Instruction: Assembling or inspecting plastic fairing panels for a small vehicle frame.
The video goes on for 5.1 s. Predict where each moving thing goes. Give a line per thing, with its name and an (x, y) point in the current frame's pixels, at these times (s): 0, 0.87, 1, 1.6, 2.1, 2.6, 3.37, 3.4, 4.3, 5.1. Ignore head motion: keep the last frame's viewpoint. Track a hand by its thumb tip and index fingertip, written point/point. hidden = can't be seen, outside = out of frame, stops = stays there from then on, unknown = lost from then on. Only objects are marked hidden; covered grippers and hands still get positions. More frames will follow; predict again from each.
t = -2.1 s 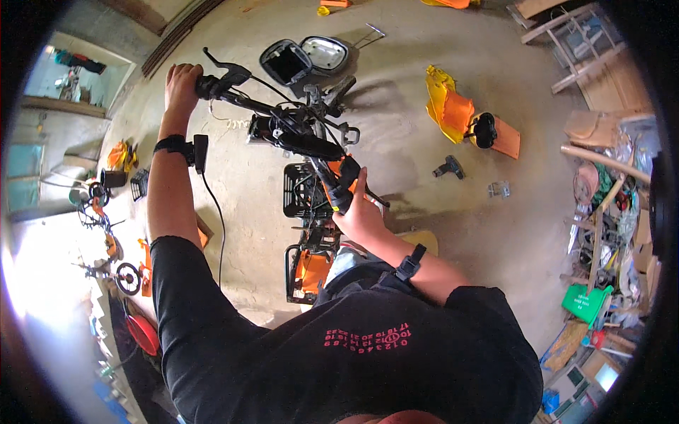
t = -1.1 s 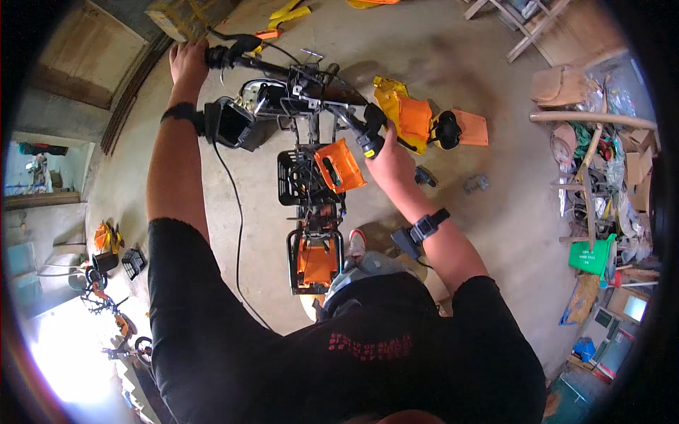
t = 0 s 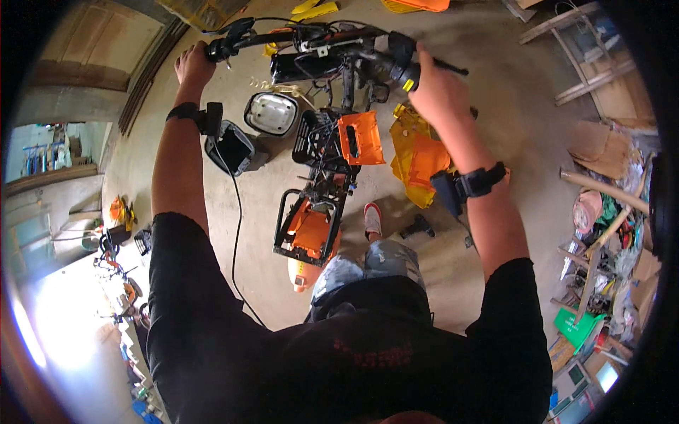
partly assembled black and orange scooter frame: (331, 159) (322, 152) (318, 153) (316, 158) (310, 149) (306, 148) (308, 167) (308, 166) (312, 170) (312, 170)
left hand: (210, 56)/(206, 47) (212, 99)/(201, 89) (212, 113)/(204, 101) (201, 98)/(198, 85) (201, 44)/(208, 23) (190, 32)/(191, 13) (197, 127)/(190, 116) (201, 130)/(193, 120) (290, 297)/(288, 293) (286, 272)/(290, 266)
right hand: (417, 84)/(423, 45) outside outside (401, 51)/(412, 31) (420, 108)/(441, 100) (421, 110)/(446, 101) outside outside (419, 222)/(421, 214) (417, 339)/(411, 344)

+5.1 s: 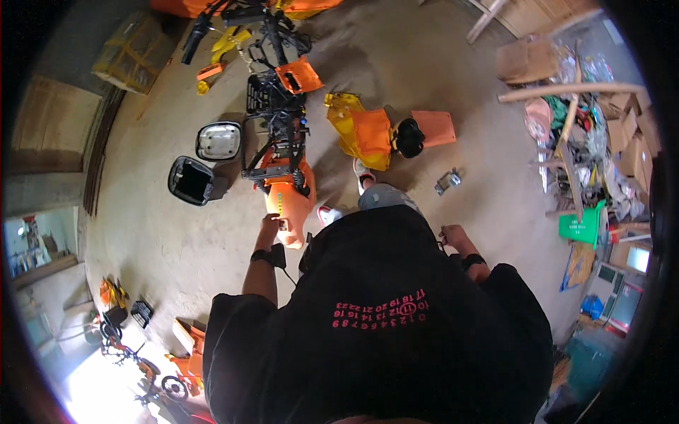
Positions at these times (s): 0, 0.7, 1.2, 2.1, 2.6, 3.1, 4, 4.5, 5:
small stool with tan seat: hidden (391, 272) (391, 272) (391, 272) (379, 284) (385, 249) (377, 227) (374, 217) (380, 231)
blue and black cordless drill: (388, 181) (388, 181) (388, 181) (388, 181) (388, 181) (388, 181) (388, 199) (381, 198) (396, 205)
left hand: (276, 219)/(278, 213) (275, 239)/(276, 238) (323, 192)/(326, 191) (395, 263)/(391, 262) (378, 282)/(375, 281) (375, 245)/(370, 245) (357, 214)/(353, 215) (369, 188)/(362, 191) (356, 218)/(356, 217)
right hand: (441, 224)/(439, 235) (411, 254)/(410, 261) (427, 281)/(425, 281) (426, 226)/(425, 228) (425, 218)/(425, 218) (415, 204)/(415, 206) (378, 208)/(383, 204) (379, 210)/(381, 208) (372, 209)/(378, 206)

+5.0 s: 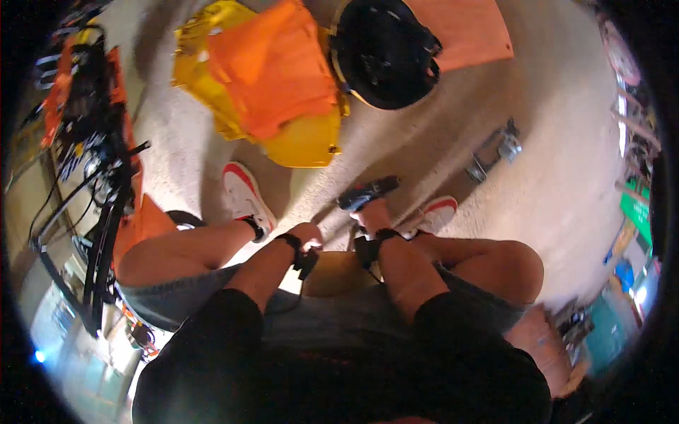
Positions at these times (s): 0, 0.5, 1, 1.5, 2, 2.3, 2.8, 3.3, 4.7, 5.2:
long yellow fairing panel: (239, 111) (239, 111) (239, 111) (239, 111) (239, 111) (239, 111) (239, 111) (239, 111) (192, 58) (220, 74)
curved orange fairing panel: (273, 69) (273, 69) (273, 69) (273, 69) (273, 69) (272, 43) (280, 49) (268, 23) hidden outside
small stool with tan seat: (337, 275) (342, 310) (334, 280) hidden hidden hidden hidden hidden hidden hidden
blue and black cordless drill: (366, 196) (349, 202) (349, 185) (329, 242) stops
left hand: (290, 254)/(291, 249) (322, 293)/(318, 288) (286, 213)/(286, 209) (85, 265)/(103, 251) (65, 292)/(73, 283) (69, 284)/(81, 266) (69, 278)/(72, 255) (63, 266)/(66, 241) (88, 309)/(66, 286) (92, 301)/(87, 292)
right hand: (323, 214)/(335, 198) (332, 223)/(352, 208) (352, 195)/(359, 188) (256, 135)/(259, 145) (298, 94)/(304, 107) (286, 90)/(306, 81) (315, 99)/(315, 89) (287, 106)/(279, 94) unknown

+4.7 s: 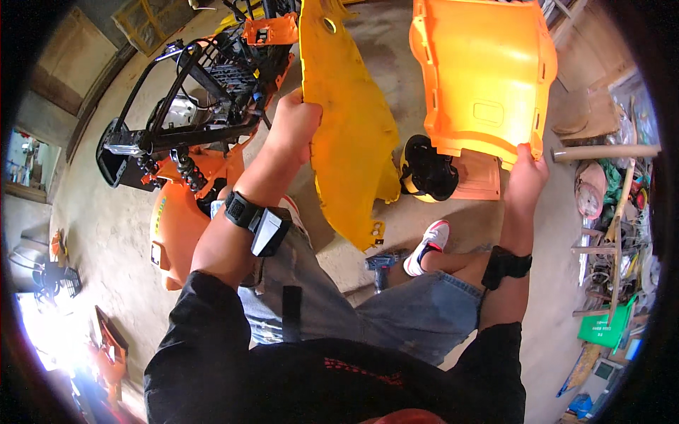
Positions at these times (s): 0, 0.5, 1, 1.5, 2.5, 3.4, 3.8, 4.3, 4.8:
long yellow fairing panel: (347, 122) (351, 147) (349, 152) (344, 147) (346, 131) (352, 159) (352, 161) (359, 165) (348, 161)
curved orange fairing panel: (483, 79) (420, 92) (420, 94) (430, 110) (436, 104) (438, 117) (438, 120) stops
left hand: (324, 111)/(335, 93) (327, 115)/(340, 110) (322, 119)/(331, 114) (318, 121)/(332, 106) (323, 126)/(338, 103) (330, 130)/(344, 115) (328, 127)/(342, 114) (339, 142)/(352, 125) (320, 137)/(332, 124)
right hand: (523, 142)/(521, 135) (475, 140)/(477, 130) (474, 148)/(474, 140) (470, 151)/(477, 131) (474, 144)/(472, 138) (478, 142)/(479, 131) (475, 143)/(477, 133) (478, 145)/(482, 134) (484, 151)/(489, 141)

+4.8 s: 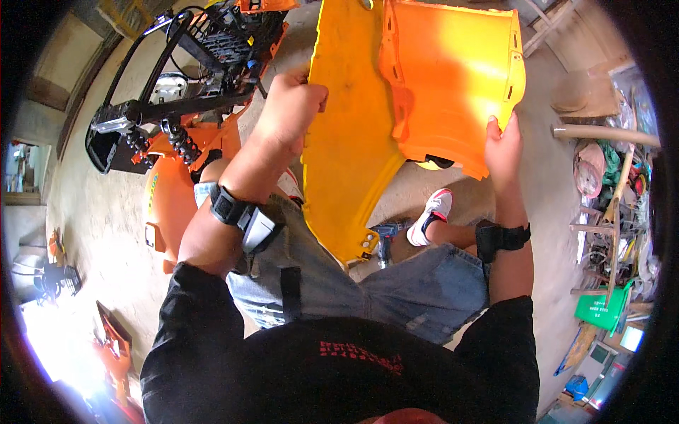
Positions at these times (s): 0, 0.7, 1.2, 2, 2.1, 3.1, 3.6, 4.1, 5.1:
long yellow fairing panel: (350, 127) (353, 125) (354, 117) (360, 112) (360, 113) (368, 96) (334, 36) (379, 38) (350, 82)
curved orange fairing panel: (451, 85) (457, 86) (452, 80) (456, 81) (457, 81) (482, 79) (513, 109) (499, 86) (569, 90)
left hand: (327, 95)/(339, 81) (332, 100)/(350, 77) (333, 102)/(349, 75) (339, 105)/(356, 72) (338, 104)/(355, 71) (336, 101)/(348, 59) (279, 78)/(268, 34) (337, 105)/(328, 48) (318, 63)/(323, 56)
right hand: (493, 117)/(497, 108) (495, 120)/(501, 110) (490, 122)/(497, 116) (492, 123)/(500, 117) (491, 123)/(498, 116) (515, 120)/(523, 105) (530, 139)/(538, 125) (500, 126)/(505, 108) (569, 146)/(575, 137)

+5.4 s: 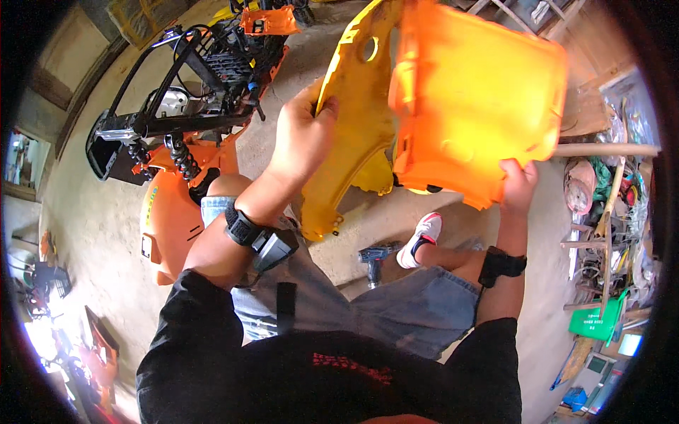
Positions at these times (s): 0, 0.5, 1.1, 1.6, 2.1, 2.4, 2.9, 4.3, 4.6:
long yellow fairing panel: (355, 122) (348, 164) (350, 169) (348, 170) (342, 157) (343, 158) (349, 165) (342, 167) (338, 173)
curved orange fairing panel: (475, 101) (427, 135) (432, 131) (436, 124) (438, 120) (440, 126) (445, 127) (434, 137) (429, 138)
left hand: (337, 100)/(340, 88) (343, 123)/(350, 110) (344, 140)/(358, 119) (341, 133)/(354, 110) (340, 132)/(353, 108) (337, 133)/(350, 110) (341, 133)/(355, 111) (334, 130)/(346, 114) (337, 128)/(351, 108)
right hand: (508, 161)/(510, 146) (459, 153)/(457, 148) (469, 149)/(470, 143) (470, 148)/(471, 143) (465, 148)/(466, 144) (469, 149)/(469, 146) (473, 149)/(475, 146) (466, 156)/(468, 152) (465, 155)/(467, 151)

